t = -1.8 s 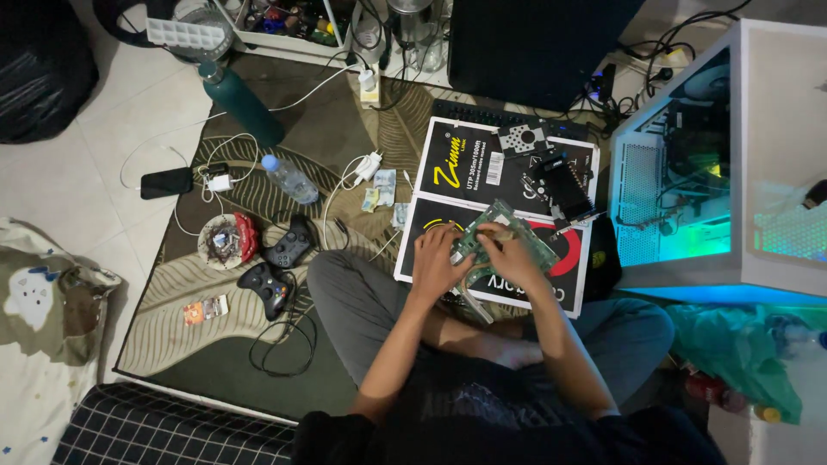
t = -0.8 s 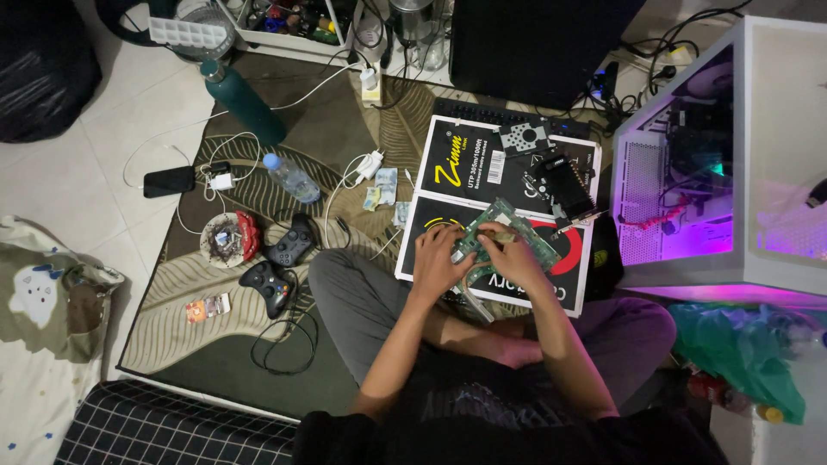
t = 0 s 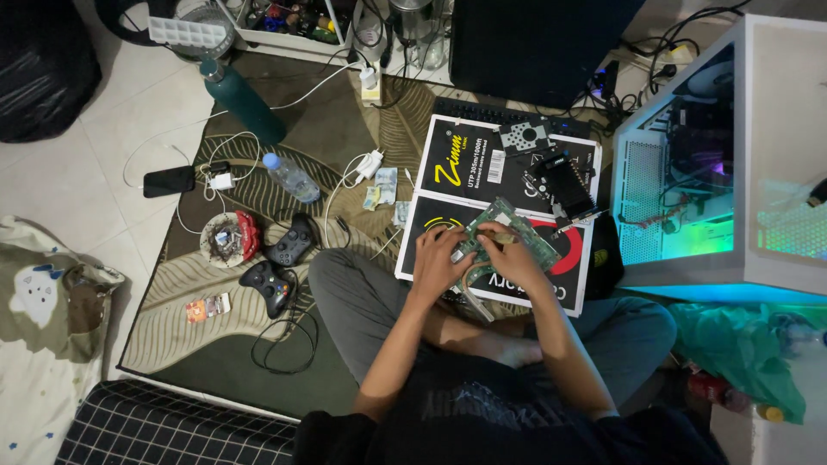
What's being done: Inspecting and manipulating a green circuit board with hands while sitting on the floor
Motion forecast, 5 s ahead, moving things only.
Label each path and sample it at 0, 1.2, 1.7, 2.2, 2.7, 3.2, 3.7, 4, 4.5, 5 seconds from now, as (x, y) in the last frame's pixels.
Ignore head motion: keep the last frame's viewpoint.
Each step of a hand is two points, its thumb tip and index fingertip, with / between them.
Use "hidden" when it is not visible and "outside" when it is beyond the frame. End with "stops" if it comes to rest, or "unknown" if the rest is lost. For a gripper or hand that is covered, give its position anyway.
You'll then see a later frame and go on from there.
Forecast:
left hand: (474, 255)/(467, 239) (475, 254)/(480, 224) (478, 257)/(484, 210) (490, 250)/(501, 202) (475, 258)/(477, 226) (474, 257)/(476, 227) (476, 255)/(475, 227) (474, 256)/(474, 229) (475, 256)/(465, 247) (475, 256)/(463, 245)

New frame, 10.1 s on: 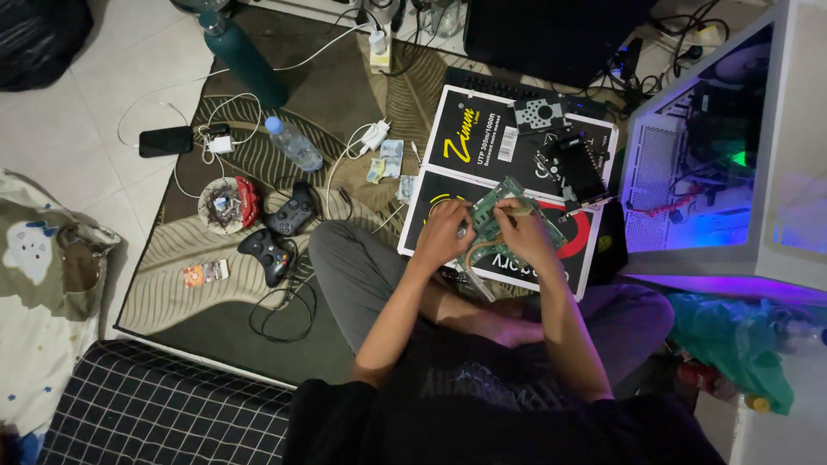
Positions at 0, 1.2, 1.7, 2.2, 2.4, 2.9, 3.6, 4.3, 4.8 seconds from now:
small wooden-handled brush: (518, 211) (518, 209) (518, 210) (510, 217) (522, 208) (516, 229) (532, 225) (533, 221) (519, 227)
right hand: (496, 210)/(496, 207) (495, 214)/(493, 208) (496, 212)/(495, 207) (487, 215)/(485, 214) (502, 209)/(499, 202) (491, 224)/(488, 223) (512, 218)/(506, 212) (512, 213)/(508, 213) (496, 224)/(491, 217)

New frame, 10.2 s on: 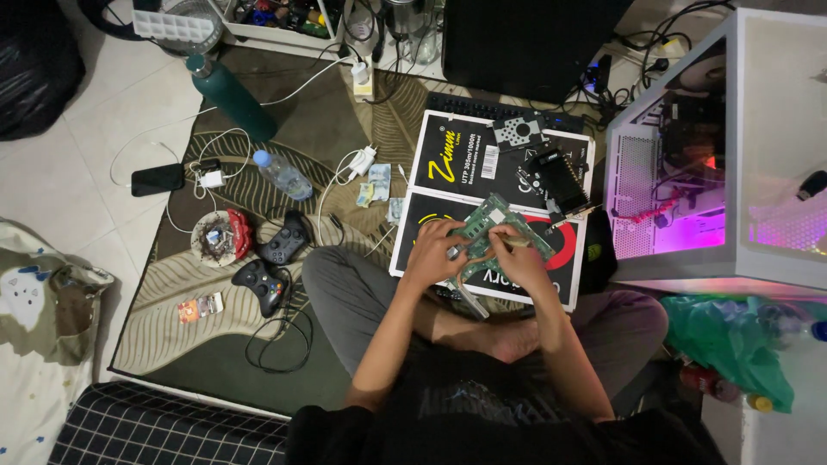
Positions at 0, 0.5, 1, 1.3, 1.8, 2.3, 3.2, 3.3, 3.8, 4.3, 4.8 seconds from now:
right hand: (492, 237)/(488, 231) (494, 234)/(491, 231) (490, 235)/(487, 232) (489, 236)/(486, 233) (493, 235)/(490, 231) (493, 232)/(489, 229) (487, 242)/(481, 238) (481, 243)/(479, 237) (486, 239)/(484, 233) (486, 237)/(482, 234) (479, 245)/(472, 240)

